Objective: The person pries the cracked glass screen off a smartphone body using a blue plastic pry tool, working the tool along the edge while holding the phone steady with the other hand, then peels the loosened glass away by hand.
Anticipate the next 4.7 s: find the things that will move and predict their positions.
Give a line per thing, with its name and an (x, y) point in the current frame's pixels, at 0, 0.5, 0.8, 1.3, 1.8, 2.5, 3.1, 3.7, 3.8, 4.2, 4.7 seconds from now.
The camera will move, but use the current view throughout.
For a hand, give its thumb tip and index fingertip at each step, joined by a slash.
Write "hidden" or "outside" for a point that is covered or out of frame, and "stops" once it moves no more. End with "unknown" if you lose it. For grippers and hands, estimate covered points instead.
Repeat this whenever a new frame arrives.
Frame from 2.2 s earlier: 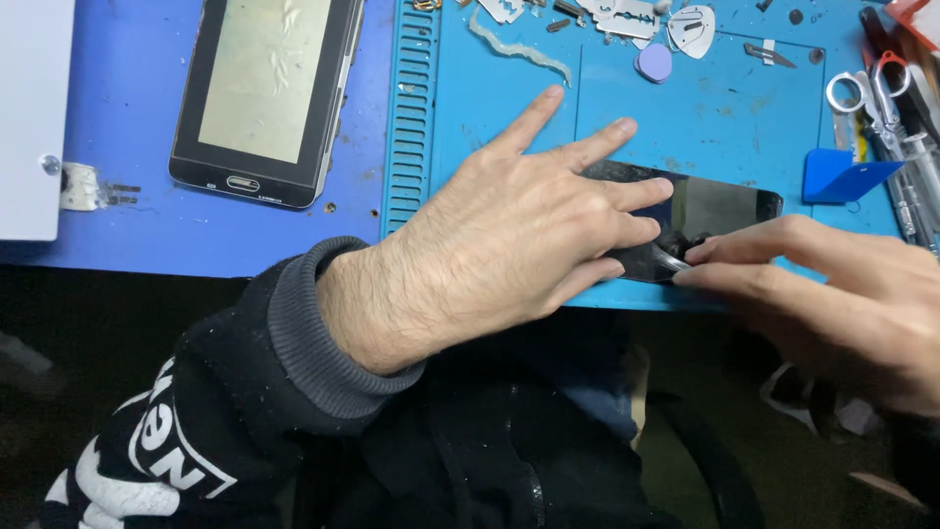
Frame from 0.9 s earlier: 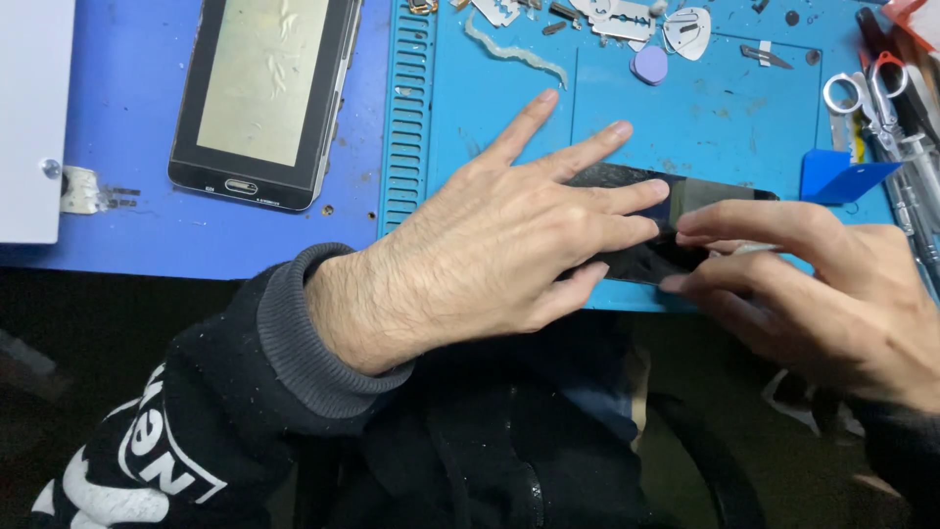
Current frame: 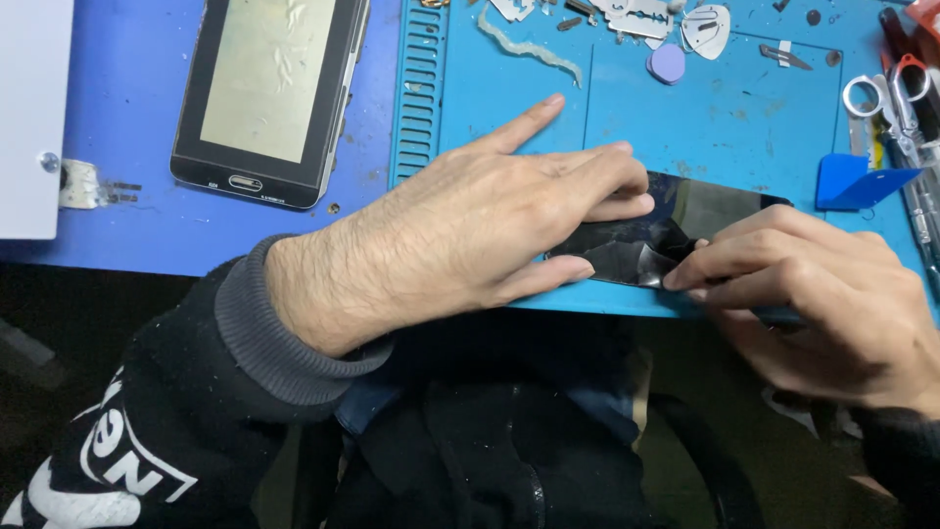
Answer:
black smartphone with cracked screen: (679, 232) (673, 232) (669, 232) (668, 233) (667, 236) (664, 231) (662, 231) (654, 220) (651, 217) (654, 219) (659, 225)
thin clear screen layer: (643, 264) (644, 264) (617, 257) (625, 264) (613, 266) (606, 255) (605, 259) (611, 255) (610, 255) (605, 260) (603, 260)
blue pry tool: (775, 316) (743, 308) (750, 310) (763, 313) (776, 317) (696, 259) hidden hidden hidden hidden hidden
left hand: (565, 270)/(623, 185) (568, 264)/(617, 197) (565, 269)/(618, 190) (566, 271)/(623, 182) (573, 268)/(624, 189) (566, 249)/(621, 191) (562, 250)/(618, 189) (564, 252)/(622, 190) (564, 254)/(623, 191) stops
right hand: (713, 320)/(720, 307) (707, 291)/(661, 239) (699, 278)/(630, 255) (699, 282)/(668, 268) (685, 316)/(749, 316) (664, 284)/(626, 269) (651, 272)/(637, 260) (658, 265)/(650, 233) (652, 252)/(653, 222) (655, 288)/(654, 266) (662, 281)/(626, 277)

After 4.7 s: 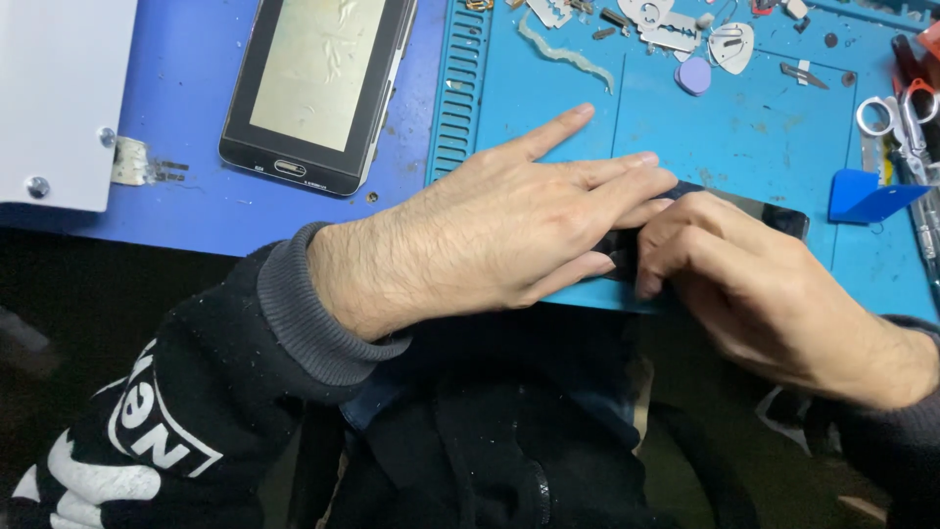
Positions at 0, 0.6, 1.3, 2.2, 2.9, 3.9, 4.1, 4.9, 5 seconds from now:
blue pry tool: hidden hidden hidden hidden (725, 306) (709, 329) hidden hidden hidden
left hand: (588, 262)/(657, 191) (594, 263)/(659, 199) (589, 263)/(656, 201) (590, 267)/(653, 201) (587, 268)/(648, 199) (586, 269)/(655, 201) (586, 268)/(656, 200) (590, 268)/(657, 213) (594, 266)/(654, 210)
right hand: (685, 288)/(651, 283) (688, 286)/(687, 279) (691, 305)/(685, 281) (663, 299)/(657, 271) (653, 300)/(673, 273) (647, 316)/(651, 258) (661, 293)/(634, 259) (662, 305)/(653, 280) (666, 304)/(651, 273)

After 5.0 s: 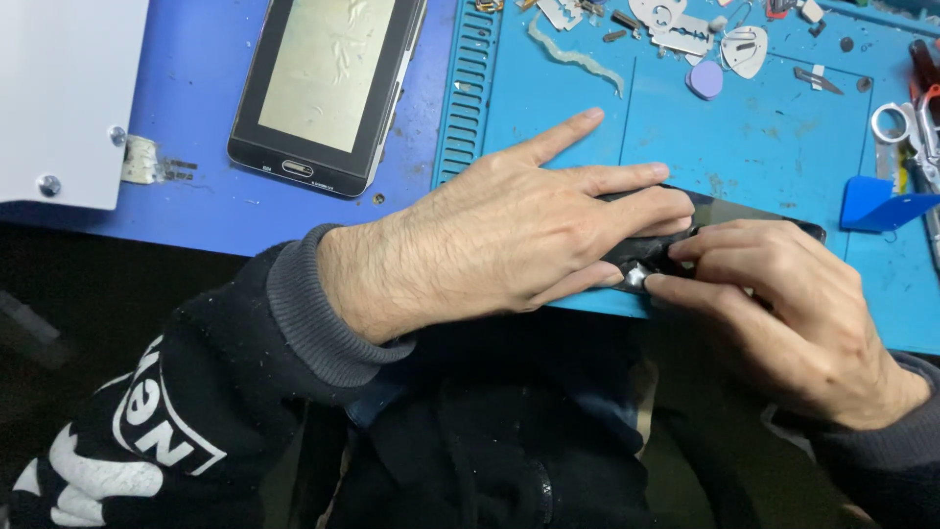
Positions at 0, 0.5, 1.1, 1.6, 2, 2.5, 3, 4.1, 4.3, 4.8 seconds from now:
thin clear screen layer: (636, 275) (637, 269) (633, 272) (648, 279) (652, 284) (655, 282) (651, 280) (642, 276) (635, 280) (640, 287)
blue pry tool: hidden hidden hidden hidden hidden (727, 320) (753, 323) (751, 318) hidden hidden
left hand: (607, 270)/(670, 214) (593, 266)/(672, 190) (585, 265)/(646, 225) (580, 268)/(624, 237) (603, 270)/(631, 227) (601, 273)/(630, 231) stops
right hand: (679, 310)/(664, 278) (684, 294)/(652, 265) (678, 294)/(673, 282) (689, 318)/(690, 291) (695, 330)/(695, 301) (701, 326)/(704, 303) (694, 340)/(674, 277) (707, 307)/(673, 271) (699, 314)/(643, 283) (717, 305)/(686, 288)

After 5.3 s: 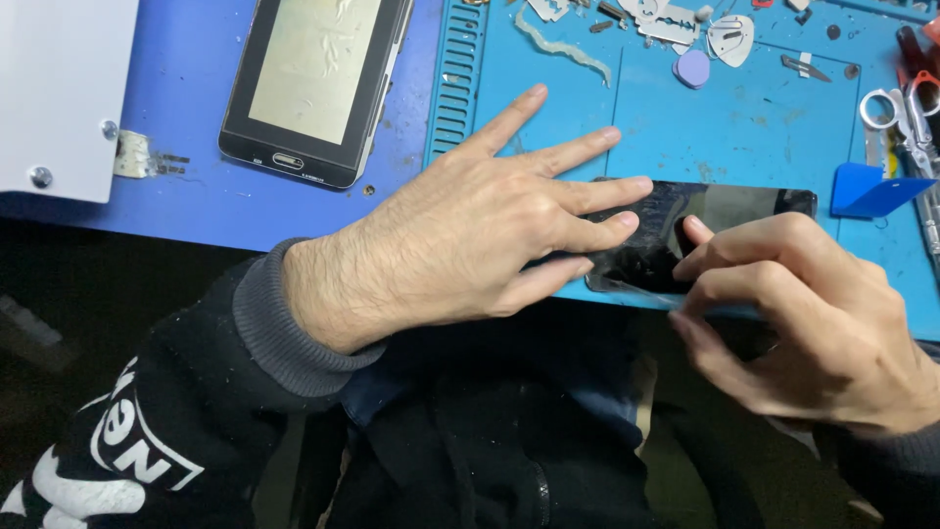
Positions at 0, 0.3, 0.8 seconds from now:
thin clear screen layer: (643, 295) (615, 279) (624, 289)
right hand: (681, 319)/(708, 293) (669, 292)/(640, 258) (678, 294)/(664, 283)

